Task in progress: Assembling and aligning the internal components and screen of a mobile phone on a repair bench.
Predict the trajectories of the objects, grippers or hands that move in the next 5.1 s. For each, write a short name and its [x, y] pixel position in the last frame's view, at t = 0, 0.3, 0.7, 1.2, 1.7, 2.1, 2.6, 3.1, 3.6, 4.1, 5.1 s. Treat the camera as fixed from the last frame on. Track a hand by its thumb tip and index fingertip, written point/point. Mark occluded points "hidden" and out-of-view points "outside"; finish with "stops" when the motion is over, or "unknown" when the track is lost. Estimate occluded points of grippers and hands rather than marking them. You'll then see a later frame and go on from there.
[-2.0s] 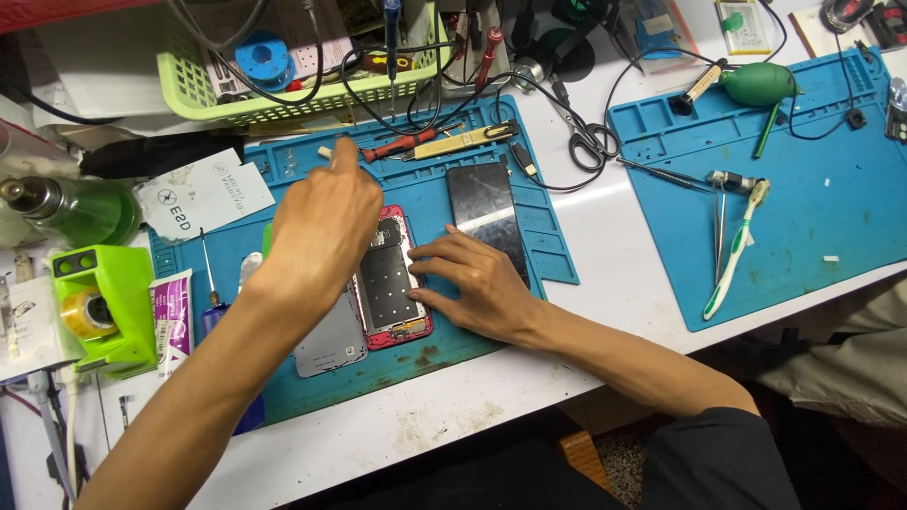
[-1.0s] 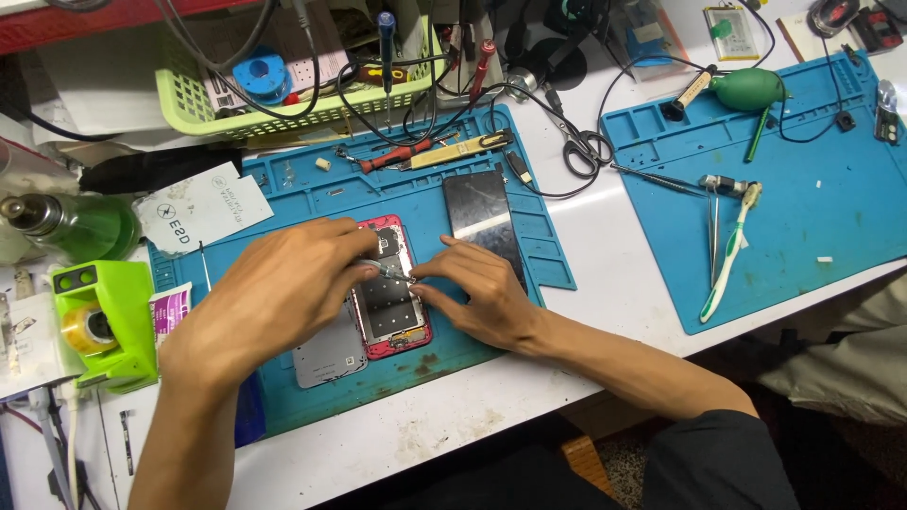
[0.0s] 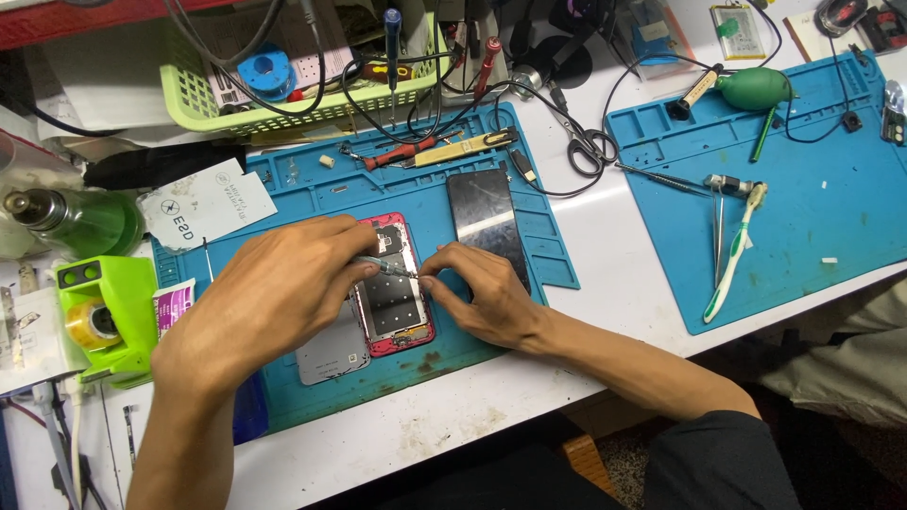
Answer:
silver precision screwdriver: [377, 264] [378, 265] [378, 266] [375, 261] [378, 266] [382, 277] [356, 231] [363, 230] hidden hidden hidden
left hand: [374, 270]/[353, 274] [375, 274]/[365, 270] [368, 274]/[363, 270] [371, 266]/[344, 274] [372, 275]/[354, 278] [377, 276]/[353, 290] [356, 219]/[333, 224] [350, 209]/[345, 226] [340, 221]/[369, 206] [355, 219]/[359, 203] [371, 218]/[370, 203]
right hand: [423, 279]/[426, 275] [420, 287]/[418, 272] [420, 286]/[424, 277] [423, 283]/[428, 272] [422, 284]/[427, 274] [416, 291]/[418, 282] [408, 305]/[406, 277] [414, 301]/[407, 280] stops

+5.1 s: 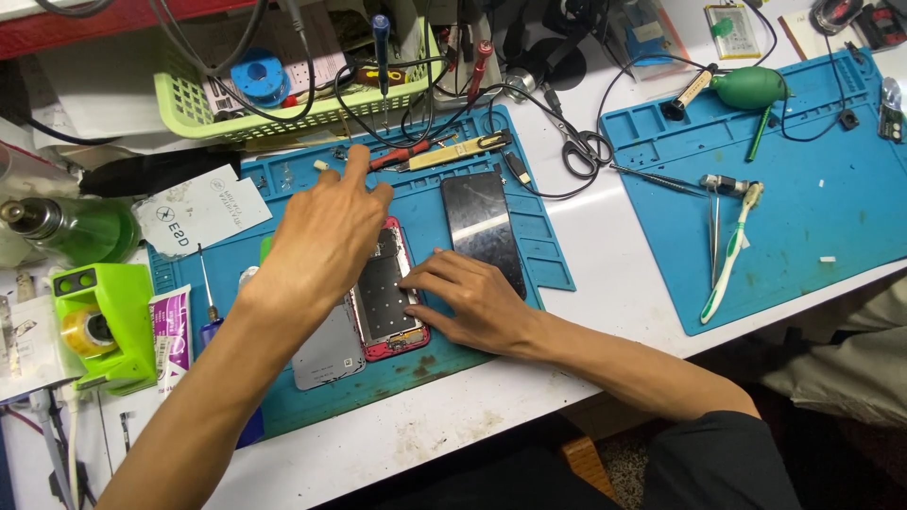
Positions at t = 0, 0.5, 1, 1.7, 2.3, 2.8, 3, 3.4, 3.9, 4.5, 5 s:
silver precision screwdriver: hidden hidden [383, 269] [378, 267] [380, 273] [378, 273] [376, 272] [378, 274] [373, 272] [359, 231] hidden
left hand: [366, 222]/[366, 207] [355, 215]/[356, 210] [376, 267]/[371, 263] [369, 269]/[353, 272] [372, 273]/[346, 282] [368, 268]/[344, 280] [369, 266]/[341, 279] [369, 267]/[342, 281] [368, 279]/[356, 273] [354, 225]/[341, 215] [329, 211]/[326, 208]
right hand: [408, 306]/[403, 288] [407, 305]/[402, 285] [413, 291]/[417, 278] [420, 281]/[424, 273] [418, 285]/[419, 277] [418, 287]/[420, 273] [418, 286]/[421, 275] [416, 290]/[425, 281] [416, 286]/[423, 281] [402, 309]/[401, 286] [405, 303]/[400, 292]

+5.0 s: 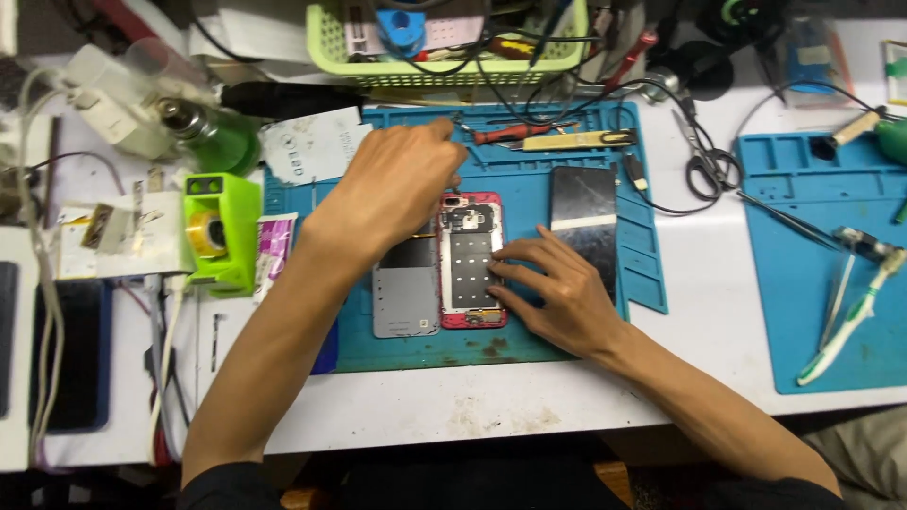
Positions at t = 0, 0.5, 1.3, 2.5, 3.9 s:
silver precision screwdriver: hidden hidden hidden [446, 224] [439, 258]
left hand: [441, 176]/[438, 173] [428, 184]/[439, 173] [480, 177]/[440, 169] [441, 213]/[418, 214] [435, 268]/[421, 262]
right hand: [492, 285]/[490, 272] [488, 288]/[484, 272] [480, 293]/[487, 270] [482, 265]/[489, 235] [485, 274]/[486, 267]

